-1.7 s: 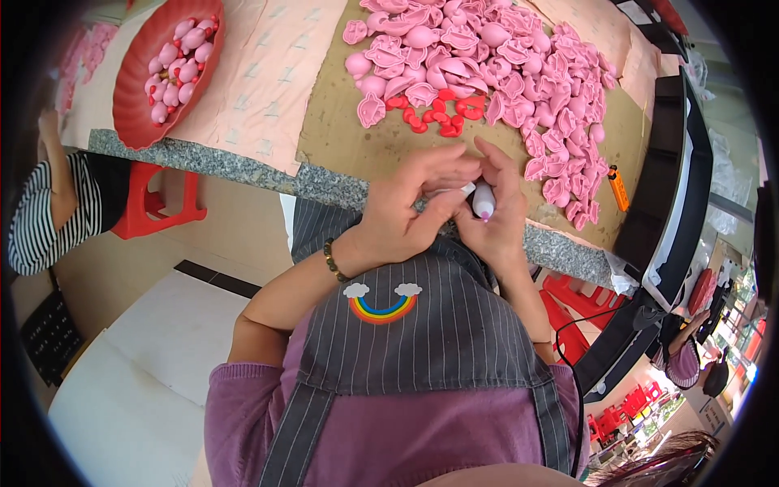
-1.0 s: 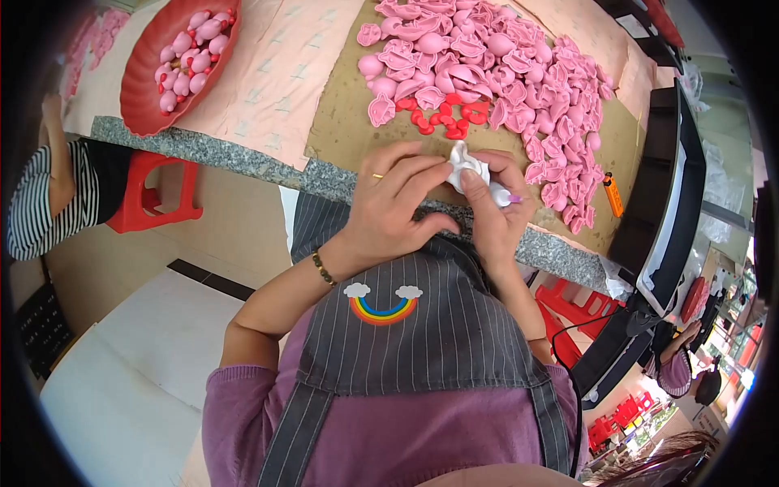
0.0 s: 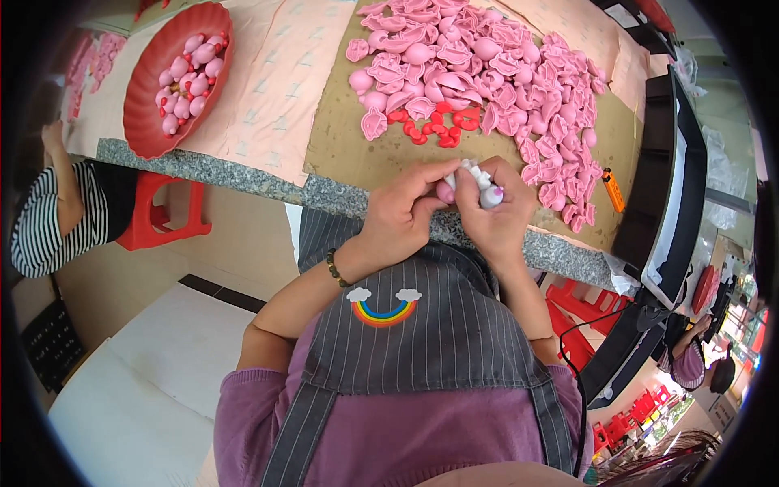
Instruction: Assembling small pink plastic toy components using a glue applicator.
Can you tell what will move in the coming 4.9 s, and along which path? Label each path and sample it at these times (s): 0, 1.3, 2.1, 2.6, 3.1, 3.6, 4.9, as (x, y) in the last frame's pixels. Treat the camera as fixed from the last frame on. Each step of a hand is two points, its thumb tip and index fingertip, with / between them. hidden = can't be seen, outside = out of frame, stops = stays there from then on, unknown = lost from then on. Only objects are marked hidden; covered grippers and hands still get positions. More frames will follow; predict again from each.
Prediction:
white glue bottle with purple nozzle: (491, 196) (500, 204) (484, 173) (490, 188) (521, 184) (496, 170) (490, 198)
crumpled white tissue: (471, 174) (467, 185) (471, 156) (457, 171) (497, 164) (471, 149) (473, 175)
pink plastic toy with red end piece: (447, 191) (446, 192) (442, 190) (434, 183) (435, 162) (442, 175) (440, 169)
left hand: (436, 199)/(452, 163) (448, 194)/(454, 152) (448, 203)/(437, 149) (447, 192)/(429, 139) (419, 158)/(443, 139) (439, 176)/(452, 141) (450, 191)/(439, 157)
right hand: (463, 170)/(469, 177) (456, 185)/(464, 176) (459, 150)/(460, 163) (461, 164)/(462, 166) (504, 160)/(492, 148) (461, 150)/(462, 147) (467, 165)/(464, 170)

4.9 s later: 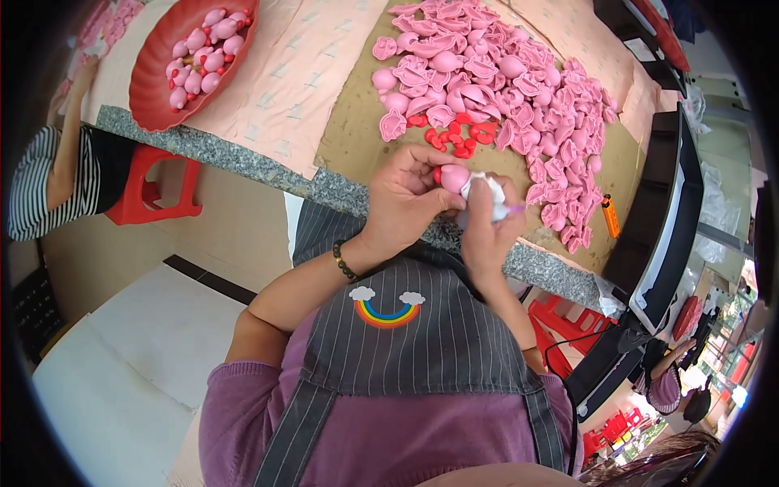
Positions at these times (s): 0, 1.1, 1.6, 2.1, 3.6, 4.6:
white glue bottle with purple nozzle: (498, 212) (522, 201) (518, 190) (480, 213) (491, 149) (507, 191)
crumpled white tissue: (484, 187) (500, 180) (495, 168) (456, 192) (448, 201) (448, 201)
pink plastic toy with red end piece: (453, 178) (462, 187) (453, 164) (442, 143) (450, 160) (451, 174)
left hand: (460, 201)/(454, 166) (464, 204)/(469, 162) (451, 177)/(458, 139) (432, 151)/(445, 118) (437, 152)/(458, 139) (462, 192)/(465, 153)
right hand: (480, 177)/(475, 181) (494, 174)/(493, 175) (486, 166)/(490, 159) (450, 194)/(464, 183) (500, 146)/(493, 125) (468, 173)/(469, 168)

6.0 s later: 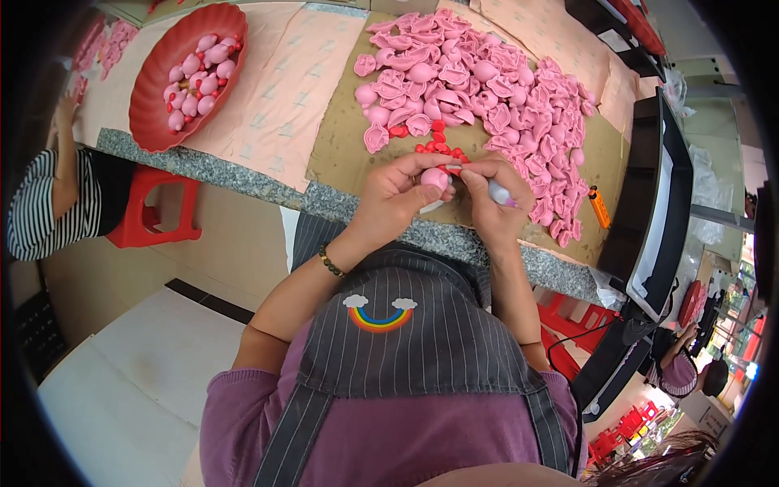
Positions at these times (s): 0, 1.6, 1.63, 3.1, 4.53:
white glue bottle with purple nozzle: (499, 192) (518, 191) (520, 191) (512, 219) (468, 192)
pink plastic toy with red end piece: (435, 180) (433, 185) (433, 186) (446, 195) (422, 189)
small red blade tool: (454, 168) (479, 166) (481, 167) (469, 188) (449, 163)
left hand: (440, 187)/(449, 160) (433, 188)/(439, 157) (433, 192)/(438, 159) (450, 206)/(450, 183) (435, 200)/(429, 179)
right hand: (464, 173)/(464, 171) (484, 170)/(488, 167) (486, 170)/(490, 167) (478, 192)/(479, 194) (455, 181)/(463, 186)

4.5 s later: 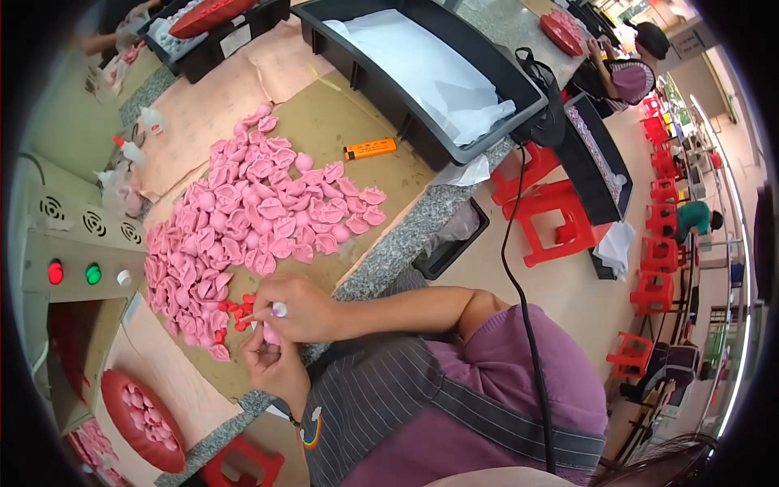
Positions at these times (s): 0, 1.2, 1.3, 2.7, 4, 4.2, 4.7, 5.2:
white glue bottle with purple nozzle: (279, 309) (275, 309) (280, 313) (300, 279) (274, 313) (282, 290) (266, 327) (264, 304)
pink plastic toy with red end piece: (271, 334) (272, 339) (274, 341) (268, 333) (247, 346) (248, 341) (251, 336) (258, 317)
small red blade tool: (247, 319) (248, 322) (249, 322) (273, 302) (248, 327) (259, 316) (236, 336) (240, 318)
left hand: (286, 326)/(267, 324) (282, 333)/(261, 332) (283, 334)/(262, 333) (279, 331)/(255, 323) (226, 348)/(241, 334) (226, 343)/(246, 328) (220, 331)/(250, 317) (224, 312)/(257, 306)
right hand: (264, 318)/(272, 312) (263, 323)/(265, 314) (265, 328)/(266, 319) (276, 294)/(278, 293) (258, 317)/(257, 321) (260, 311)/(261, 309) (241, 328)/(241, 329) (243, 307)/(244, 308)

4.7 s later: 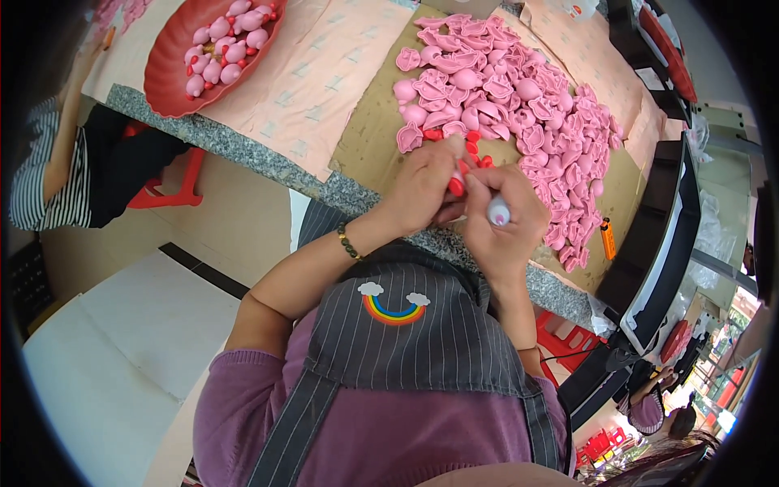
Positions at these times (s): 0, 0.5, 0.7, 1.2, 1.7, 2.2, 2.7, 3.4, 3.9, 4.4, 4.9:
white glue bottle with purple nozzle: (498, 212) (513, 200) (513, 214) (508, 211) (507, 200) (533, 234) (549, 220) (514, 210) (494, 215) (477, 201) (509, 210)
pink plastic toy with red end piece: (456, 181) (477, 184) (479, 183) (474, 181) (475, 184) (477, 166) (487, 168) (483, 169) (460, 176) (465, 165) (491, 169)
small red blade tool: (464, 168) (479, 166) (483, 171) (479, 169) (477, 163) (500, 191) (517, 176) (486, 164) (464, 169) (471, 151) (495, 162)
left hand: (455, 141)/(472, 173) (477, 143)/(480, 177) (477, 143)/(482, 175) (476, 144)/(480, 175) (474, 144)/(481, 175) (469, 138)/(488, 164) (471, 150)/(493, 150) (474, 155)/(496, 167) (457, 129)/(490, 152) (454, 125)/(483, 153) (488, 129)/(496, 166)
right hand: (477, 174)/(479, 177) (496, 170)/(496, 173) (495, 177)/(494, 181) (494, 176)/(492, 181) (493, 172)/(492, 178) (509, 200)/(510, 202) (524, 187)/(526, 179) (495, 177)/(496, 173) (483, 176)/(483, 173) (481, 169)/(481, 168) (506, 174)/(505, 174)

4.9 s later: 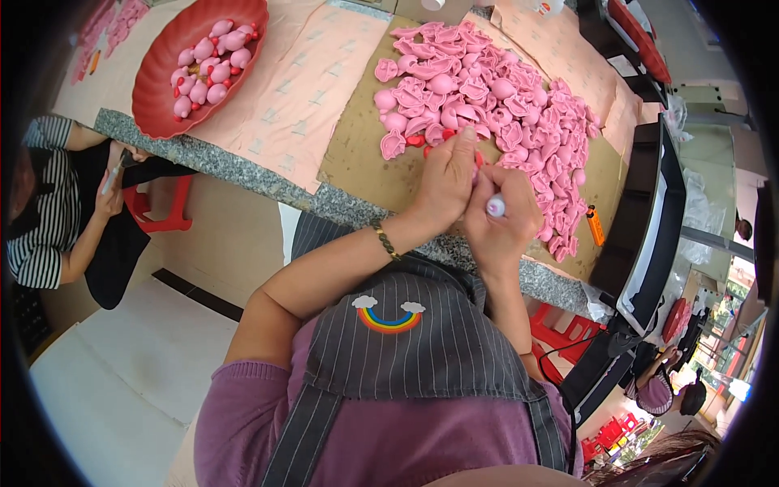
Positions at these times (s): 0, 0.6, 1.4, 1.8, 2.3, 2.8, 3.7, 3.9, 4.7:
white glue bottle with purple nozzle: (495, 206) (516, 189) (513, 197) (515, 192) (532, 223) (500, 217) (509, 210) (499, 221) (512, 215)
pink plastic toy with red end piece: (475, 168) (492, 160) (487, 164) (487, 163) (475, 168) (473, 168) (483, 167) (483, 172) (491, 174)
small red blade tool: (478, 161) (496, 151) (493, 153) (493, 151) (504, 184) (479, 170) hidden hidden hidden
left hand: (469, 130)/(480, 165) (484, 126)/(496, 157) (483, 126)/(492, 161) (479, 123)/(492, 158) (469, 125)/(484, 161) (468, 123)/(484, 162) (481, 136)/(496, 153) (486, 144)/(502, 155) (493, 139)/(503, 152)
right hand: (490, 172)/(489, 172) (501, 168)/(499, 167) (497, 171)/(497, 167) (498, 167)/(498, 165) (513, 195)/(515, 186) (489, 187)/(494, 170) (499, 173)/(507, 166) (500, 179)/(503, 172) (505, 178)/(506, 174)

